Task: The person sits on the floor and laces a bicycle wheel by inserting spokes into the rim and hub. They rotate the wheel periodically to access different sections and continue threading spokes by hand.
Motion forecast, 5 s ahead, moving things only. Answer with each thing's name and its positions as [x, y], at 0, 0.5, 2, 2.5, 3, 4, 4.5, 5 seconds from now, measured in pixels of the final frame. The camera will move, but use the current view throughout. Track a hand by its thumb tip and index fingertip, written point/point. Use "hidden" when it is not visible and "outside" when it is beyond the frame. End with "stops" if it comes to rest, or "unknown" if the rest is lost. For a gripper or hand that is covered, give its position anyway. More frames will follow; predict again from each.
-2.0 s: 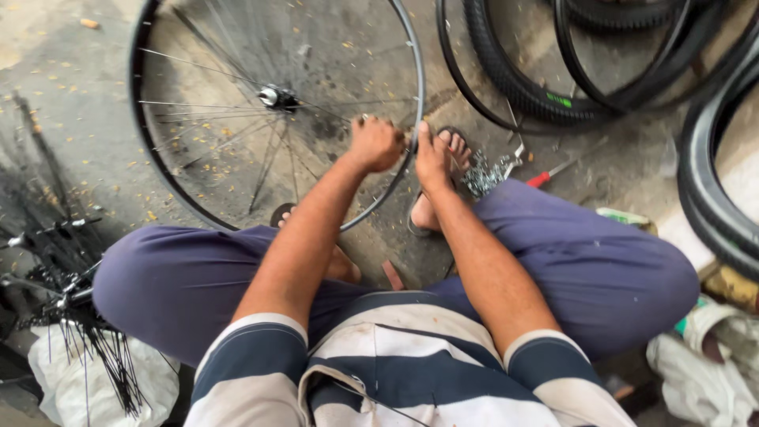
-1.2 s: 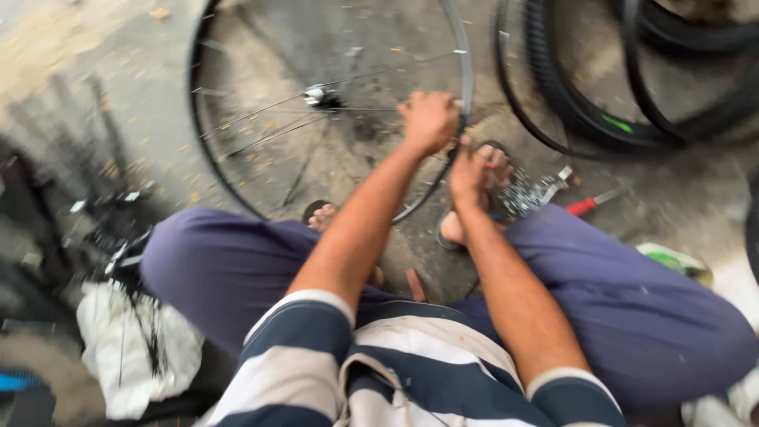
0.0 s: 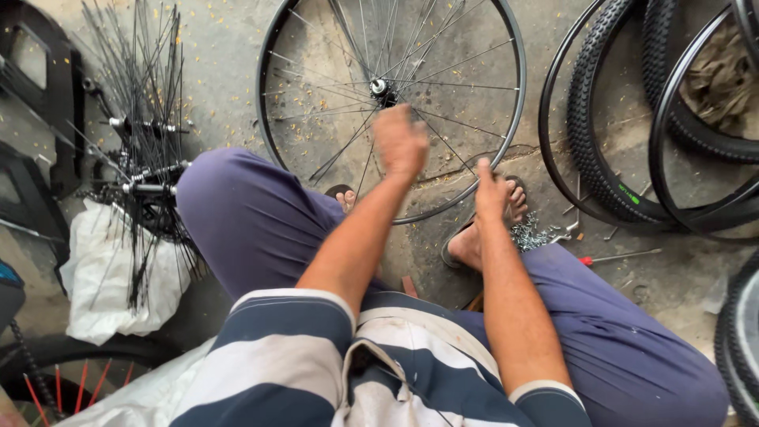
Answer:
bicycle wheel with spokes: [390, 93] [371, 96] [373, 107] [374, 105] [363, 101] stops
left hand: [423, 121]/[409, 107] [356, 99]/[363, 108] [389, 194]/[384, 187] [416, 212]/[405, 208] [440, 190]/[428, 191] [444, 189]/[438, 196] stops
right hand: [483, 163]/[489, 178] [444, 176]/[435, 203] [421, 203]/[434, 225] [431, 193]/[443, 215] [465, 185]/[471, 178] [451, 208]/[451, 204] [440, 200]/[443, 191] [441, 196]/[448, 189]

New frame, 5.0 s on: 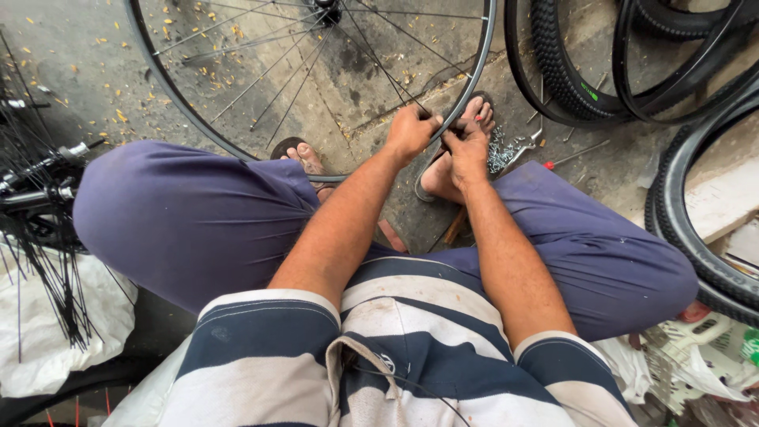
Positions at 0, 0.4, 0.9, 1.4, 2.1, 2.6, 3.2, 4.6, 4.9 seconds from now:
left hand: [441, 115]/[434, 120] [442, 114]/[427, 122] [443, 111]/[426, 122] [441, 112]/[427, 119] [438, 114]/[422, 121] [437, 114]/[420, 121] [413, 114]/[392, 104] [438, 105]/[433, 102] [439, 106]/[433, 104]
right hand: [439, 123]/[446, 114] [438, 126]/[444, 115] [450, 126]/[450, 117] [445, 120]/[444, 117] [436, 124]/[433, 121] [433, 127]/[430, 123] [433, 117]/[432, 114] [452, 121]/[463, 114] [450, 127]/[461, 119]

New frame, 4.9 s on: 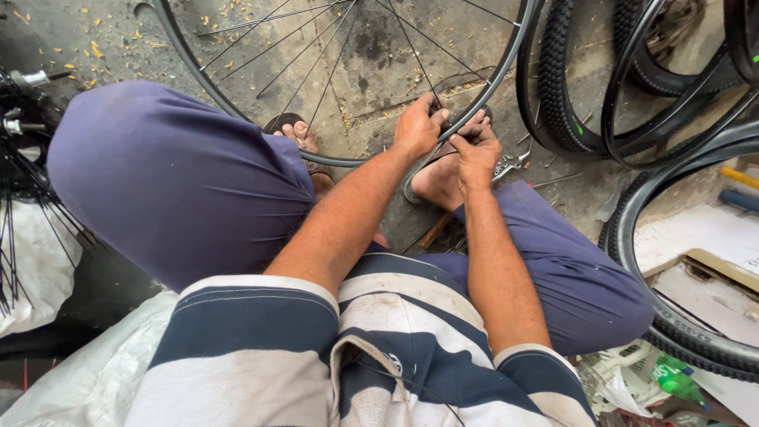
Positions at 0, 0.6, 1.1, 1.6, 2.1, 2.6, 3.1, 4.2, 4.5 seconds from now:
bicycle wheel with spokes: [349, 6] [352, 3] outside outside stops
left hand: [446, 113]/[440, 110] [448, 112]/[441, 111] [448, 110]/[436, 98] [448, 110]/[437, 97] stops
right hand: [451, 135]/[463, 130] [451, 131]/[464, 127] [445, 128]/[452, 117] [448, 124]/[455, 116] [448, 121]/[454, 114] [444, 121]/[453, 111] stops

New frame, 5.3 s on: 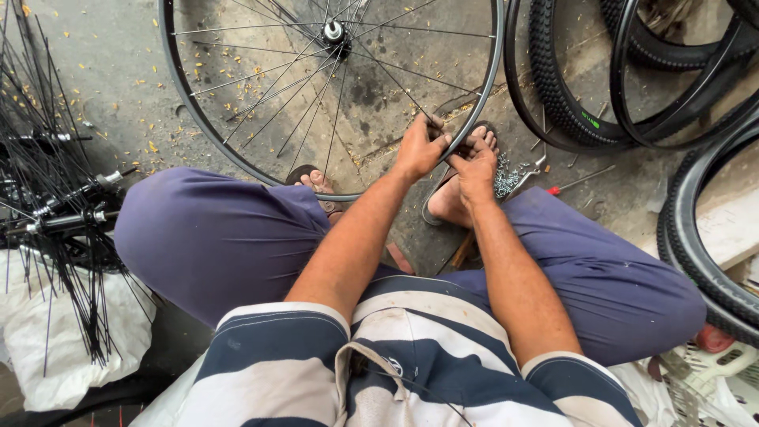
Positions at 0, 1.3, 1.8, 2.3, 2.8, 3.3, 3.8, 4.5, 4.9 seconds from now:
bicycle wheel with spokes: [333, 42] [342, 33] [341, 33] [341, 39] [340, 33] [336, 28] [337, 34] [354, 53] [358, 55]
left hand: [451, 135]/[439, 123] [453, 128]/[448, 128] [451, 128]/[448, 129] [346, 83]/[338, 66] [344, 37]/[351, 47] [291, 15]/[289, 8] [286, 36]/[270, 31] [357, 136]/[349, 127] [373, 137]/[366, 133]
right hand: [445, 150]/[455, 135] [463, 146]/[479, 119] [461, 143]/[474, 115] [437, 136]/[431, 153] [441, 128]/[430, 146] [418, 139]/[475, 124] [421, 143]/[429, 156] [435, 151]/[446, 163] [436, 152]/[445, 164]

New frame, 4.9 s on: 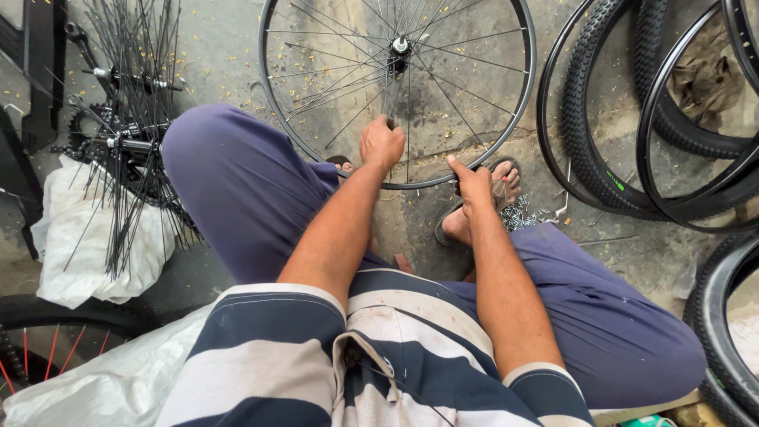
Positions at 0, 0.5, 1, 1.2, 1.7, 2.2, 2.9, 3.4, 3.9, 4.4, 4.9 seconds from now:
bicycle wheel with spokes: [397, 55] [396, 53] [394, 51] [389, 56] [382, 61] [383, 70] [383, 63] [387, 49] stops
left hand: [394, 129]/[390, 127] [420, 148]/[412, 146] [440, 168]/[435, 169] [451, 168]/[443, 168] [471, 141]/[467, 145] [470, 144]/[465, 150] [471, 149]/[469, 150] [471, 146]/[463, 149] [470, 144]/[463, 143] [467, 143]/[452, 152] [467, 144]/[454, 153]
right hand: [449, 155]/[455, 169] [444, 158]/[453, 173] [456, 150]/[454, 164] [480, 163]/[476, 160] [488, 153]/[488, 156] [474, 161]/[478, 155] [472, 160]/[478, 155] [469, 157]/[475, 151] [476, 162]/[477, 154] [478, 167]/[477, 159] [477, 158]/[476, 160]

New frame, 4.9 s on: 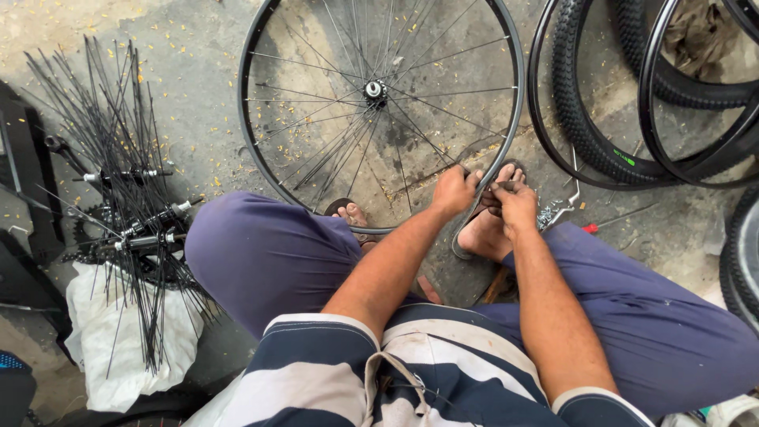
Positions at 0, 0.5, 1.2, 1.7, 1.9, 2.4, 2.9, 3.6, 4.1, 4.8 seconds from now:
bicycle wheel with spokes: [378, 94] [375, 97] [373, 100] [373, 101] [374, 98] [379, 106] [376, 117] [375, 122] [375, 121] [377, 105]
left hand: [481, 171]/[468, 180] [483, 176]/[473, 177] [478, 177]/[462, 187] [453, 180]/[439, 169] [447, 176]/[433, 169] [473, 183]/[466, 179] [475, 177]/[467, 174] [474, 178]/[467, 174] [475, 175]/[470, 173] [481, 178]/[473, 169]
right hand: [494, 182]/[492, 184] [493, 181]/[490, 183] [482, 181]/[478, 181] [481, 179]/[479, 179] [485, 174]/[482, 173] [500, 187]/[503, 181] [485, 196]/[498, 190] [482, 199]/[495, 195] [487, 195]/[501, 192] [485, 190]/[486, 183]

